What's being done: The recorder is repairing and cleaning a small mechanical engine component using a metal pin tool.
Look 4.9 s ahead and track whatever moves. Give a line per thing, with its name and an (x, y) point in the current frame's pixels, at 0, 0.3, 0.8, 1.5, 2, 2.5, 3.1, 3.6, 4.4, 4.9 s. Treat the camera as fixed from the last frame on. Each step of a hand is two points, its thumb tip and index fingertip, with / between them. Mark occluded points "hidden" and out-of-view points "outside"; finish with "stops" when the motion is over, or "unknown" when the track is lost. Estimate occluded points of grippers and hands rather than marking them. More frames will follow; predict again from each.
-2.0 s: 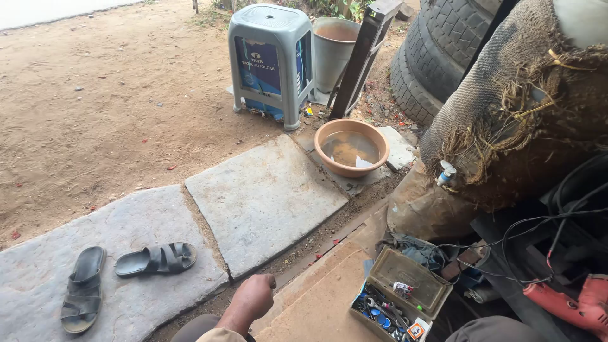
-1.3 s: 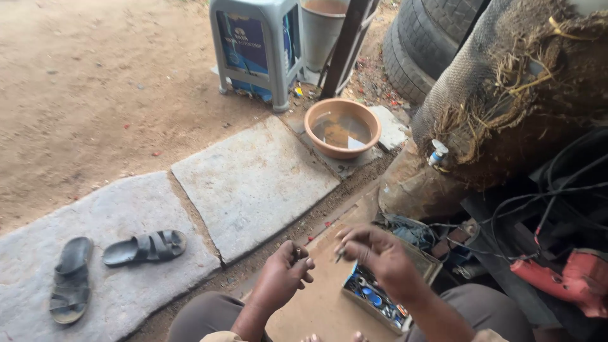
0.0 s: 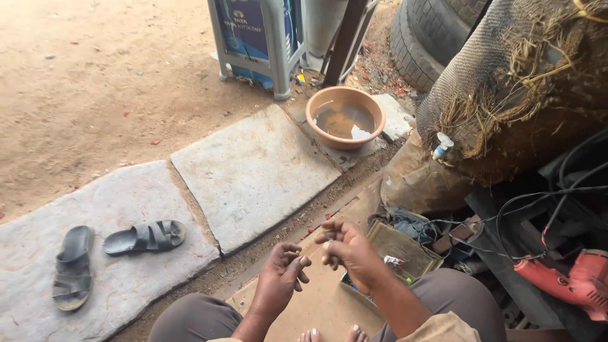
small metal valve-like component: (294, 254) (292, 264) (312, 269) (317, 267) (317, 266) (317, 265) (317, 266) (316, 267) (315, 264) (316, 261)
left hand: (303, 259)/(302, 250) (294, 264)/(295, 260) (311, 267)/(313, 262) (316, 270)/(318, 267) (316, 270)/(318, 266) (315, 269)/(317, 268) (314, 270)/(318, 268) (314, 270)/(316, 270) (313, 271)/(317, 267) (313, 269)/(317, 264)
right hand: (330, 244)/(326, 228) (323, 255)/(314, 247) (332, 260)/(327, 255) (334, 258)/(329, 256) (335, 257)/(329, 255) (333, 257)/(329, 253) (332, 258)/(327, 255) (332, 261)/(326, 256) (329, 256)/(327, 244) (330, 253)/(327, 247)

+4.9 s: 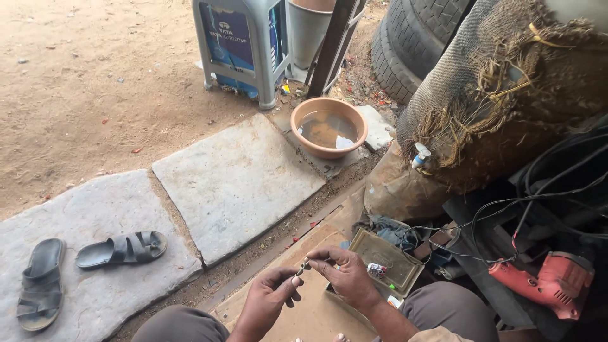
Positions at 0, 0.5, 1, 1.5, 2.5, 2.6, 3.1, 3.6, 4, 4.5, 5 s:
right hand: (313, 264)/(310, 258) (311, 266)/(313, 267) (311, 266)/(319, 270) (312, 267)/(322, 275) (311, 267)/(323, 275) (312, 266)/(322, 274) (312, 268)/(313, 267) (316, 268)/(313, 264) (315, 265)/(319, 263) (312, 277)/(308, 261) (306, 279)/(306, 270)

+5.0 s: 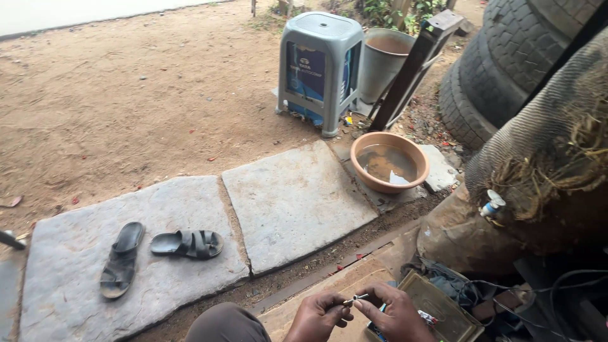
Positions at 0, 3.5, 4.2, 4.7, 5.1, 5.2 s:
left hand: (345, 308)/(348, 305) (348, 299)/(351, 295) (351, 301)/(354, 297) (353, 305)/(356, 301) (357, 310)/(359, 306) (357, 311)/(359, 307)

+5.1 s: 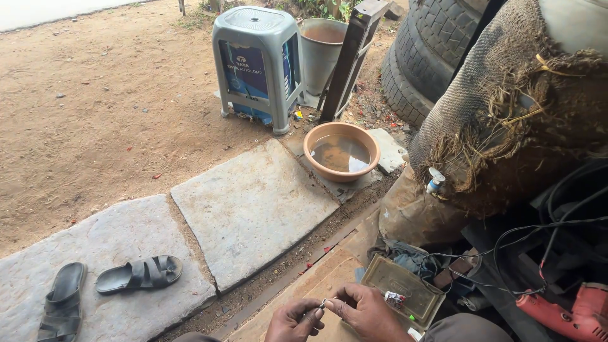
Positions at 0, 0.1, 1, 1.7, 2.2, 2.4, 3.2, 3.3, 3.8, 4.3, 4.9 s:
small metal pin tool: (325, 303) (325, 303) (325, 303) (329, 283) (323, 276) (338, 270) (325, 276) (326, 278) (319, 273) (322, 269) (323, 271)
small metal valve-like component: (320, 309) (321, 309) (321, 308) (325, 290) (313, 275) (330, 275) (321, 291) (322, 295) (317, 288) (318, 286) (322, 283)
left hand: (320, 312)/(323, 307) (321, 312)/(323, 308) (321, 310)/(324, 307) (327, 297)/(326, 289) (332, 274)/(328, 270) (344, 276)/(342, 272) (322, 299)/(320, 293) (323, 301)/(322, 294) (323, 295)/(323, 288) stops
right hand: (330, 303)/(336, 303) (329, 305)/(333, 301) (329, 305)/(328, 302) (336, 274)/(336, 270) (332, 270)/(333, 262) (348, 268)/(347, 261) (328, 283)/(329, 267) (330, 287)/(329, 270) (325, 284)/(320, 264) (326, 284)/(324, 264) (336, 268)/(331, 260)

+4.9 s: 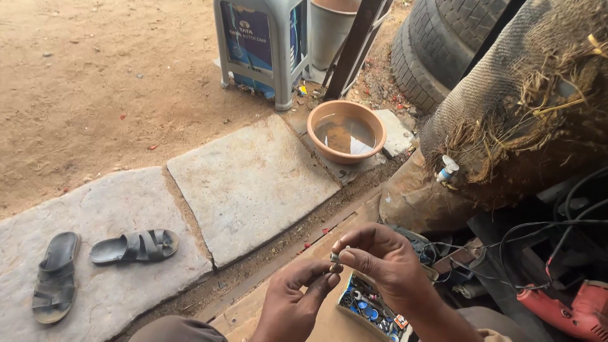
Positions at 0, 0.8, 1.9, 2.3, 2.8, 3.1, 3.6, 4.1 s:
right hand: (350, 255)/(345, 246) (352, 255)/(342, 250) (345, 265)/(343, 256) (347, 265)/(347, 258) (351, 261)/(341, 255) (348, 261)/(339, 252) (350, 265)/(350, 256) (353, 260)/(341, 254)

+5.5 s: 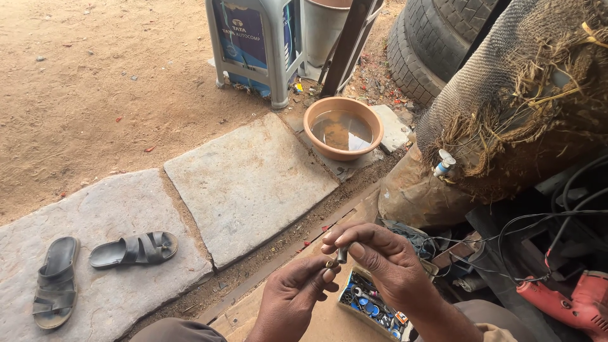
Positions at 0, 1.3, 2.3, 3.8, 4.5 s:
right hand: (354, 249)/(340, 246) (346, 257)/(335, 249) (349, 251)/(331, 246) (352, 251)/(337, 247) (342, 260)/(342, 251)

